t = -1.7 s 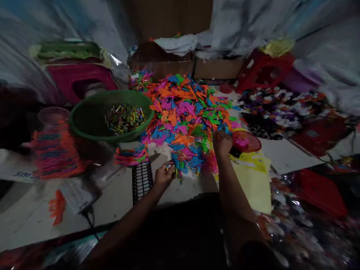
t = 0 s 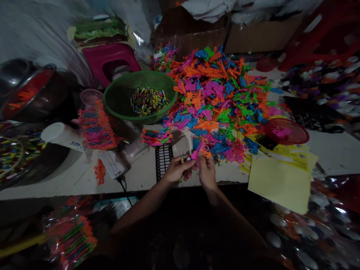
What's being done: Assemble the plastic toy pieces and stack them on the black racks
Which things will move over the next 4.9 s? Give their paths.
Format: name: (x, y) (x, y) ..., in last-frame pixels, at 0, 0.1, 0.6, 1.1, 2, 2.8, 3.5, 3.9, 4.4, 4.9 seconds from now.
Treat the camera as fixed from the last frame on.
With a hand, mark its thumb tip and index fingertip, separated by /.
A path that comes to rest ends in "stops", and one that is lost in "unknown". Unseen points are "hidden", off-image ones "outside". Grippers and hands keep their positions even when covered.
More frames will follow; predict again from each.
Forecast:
bunch of small colorful darts: (185, 159) (186, 160) (188, 161) (181, 164) (183, 160) (185, 171) hidden hidden hidden hidden
green toy gun: hidden hidden hidden hidden (196, 159) (201, 158) (193, 151) stops
blue toy gun: hidden hidden hidden hidden hidden hidden hidden (256, 127) (191, 163) (193, 173)
left hand: (197, 160)/(194, 164) (199, 162)/(196, 167) (199, 167)/(195, 165) (186, 154)/(189, 158) (194, 159)/(190, 156) (192, 159)/(192, 170) (188, 156)/(183, 151) (190, 162)/(188, 154) (194, 165)/(190, 164) (179, 211)/(181, 193)
right hand: (201, 153)/(198, 159) (201, 155)/(197, 164) (198, 147)/(199, 144) (211, 138)/(211, 135) (196, 157)/(195, 159) (200, 154)/(200, 159) (227, 126)/(233, 127) (252, 129)/(248, 131) (190, 163)/(189, 161) (190, 171)/(191, 170)

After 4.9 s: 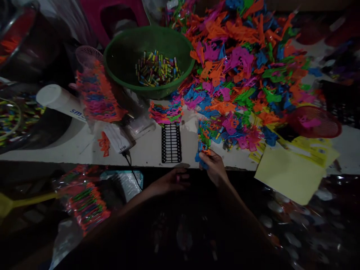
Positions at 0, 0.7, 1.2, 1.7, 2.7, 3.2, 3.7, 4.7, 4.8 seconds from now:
black slotted rack: (171, 141) (171, 141) (171, 141) (171, 141) (183, 143) (183, 149) stops
green toy gun: (204, 135) (204, 135) (204, 135) (206, 132) (212, 142) (205, 161) (195, 135) stops
blue toy gun: (202, 156) (200, 158) (204, 155) (162, 145) (206, 167) (185, 181) (164, 140) (175, 136) (174, 136)
left hand: (184, 190)/(187, 173) (193, 167)/(195, 163) (196, 168)/(194, 168) (158, 147)/(154, 143) (194, 168)/(193, 162) (185, 173)/(185, 168) (170, 141)/(168, 141) (174, 139)/(171, 140) (175, 139)/(171, 140)
right hand: (199, 153)/(200, 153) (197, 153)/(198, 156) (195, 152)/(195, 157) (200, 136)/(207, 131) (216, 147)/(227, 140) (191, 165)/(190, 159) (189, 136)/(192, 134) stops

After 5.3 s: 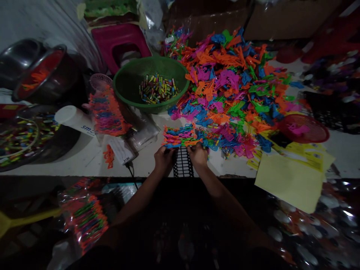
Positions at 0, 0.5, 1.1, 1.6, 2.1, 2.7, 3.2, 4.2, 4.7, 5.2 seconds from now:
blue toy gun: hidden hidden hidden hidden hidden (210, 153) (167, 159) (173, 150) (176, 147) (175, 147)
pink toy gun: hidden hidden hidden hidden hidden (228, 132) (220, 148) (194, 148) (191, 145) (191, 145)
left hand: (174, 149)/(172, 151) (174, 149)/(172, 150) (176, 148)/(174, 150) (175, 147)/(174, 150) (187, 158)/(187, 160) (200, 161)/(202, 160) (169, 158)/(170, 155) (173, 152)/(173, 152) stops
right hand: (188, 146)/(191, 146) (188, 145)/(191, 144) (188, 146)/(188, 144) (187, 145)/(188, 147) (199, 148)/(201, 147) (219, 139)/(223, 141) (213, 147)/(209, 148) (191, 151)/(190, 151) (188, 149)/(189, 148) unknown

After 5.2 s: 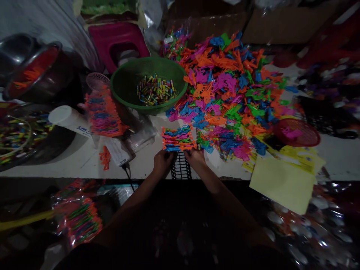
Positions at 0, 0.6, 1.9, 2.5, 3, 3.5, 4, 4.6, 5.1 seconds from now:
green toy gun: (202, 143) (203, 149) (193, 159) (166, 160) (172, 152) stops
blue toy gun: hidden (212, 150) (212, 166) (199, 157) (191, 150) (193, 150) (191, 150) stops
left hand: (173, 152)/(171, 155) (202, 153)/(198, 152) (185, 169)/(185, 162) (171, 161)/(171, 160) (173, 156)/(171, 156) stops

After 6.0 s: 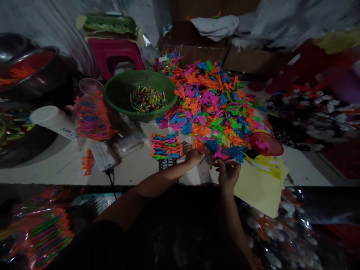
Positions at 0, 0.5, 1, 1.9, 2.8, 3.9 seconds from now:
orange toy gun: (198, 146) (200, 141) (203, 155) (157, 165) (160, 160) (160, 160)
blue toy gun: (232, 154) (217, 145) (225, 150) (183, 163) (178, 159) (174, 159)
left hand: (206, 152)/(202, 161) (206, 148)/(202, 153) (200, 166)/(199, 166) (158, 166)/(157, 162) (159, 164)/(158, 163) (162, 170)/(156, 173)
right hand: (219, 159)/(226, 161) (212, 153)/(213, 156) (220, 157)/(219, 159) (178, 163)/(177, 164) (176, 162)/(175, 163) (182, 161)/(181, 161)

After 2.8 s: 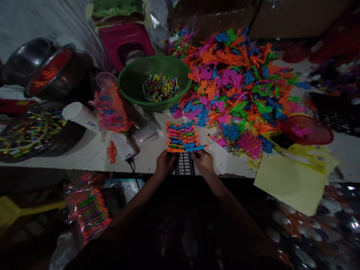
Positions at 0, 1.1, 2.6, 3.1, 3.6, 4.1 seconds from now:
blue toy gun: hidden hidden (170, 163) (175, 154) stops
blue toy gun: hidden hidden (206, 158) (195, 153) stops
left hand: (175, 154)/(173, 152) (178, 160)/(173, 163) (170, 163)/(171, 159) (174, 157)/(172, 158) stops
right hand: (192, 152)/(191, 152) (199, 150)/(197, 151) (199, 160)/(197, 158) (194, 157)/(192, 154) stops

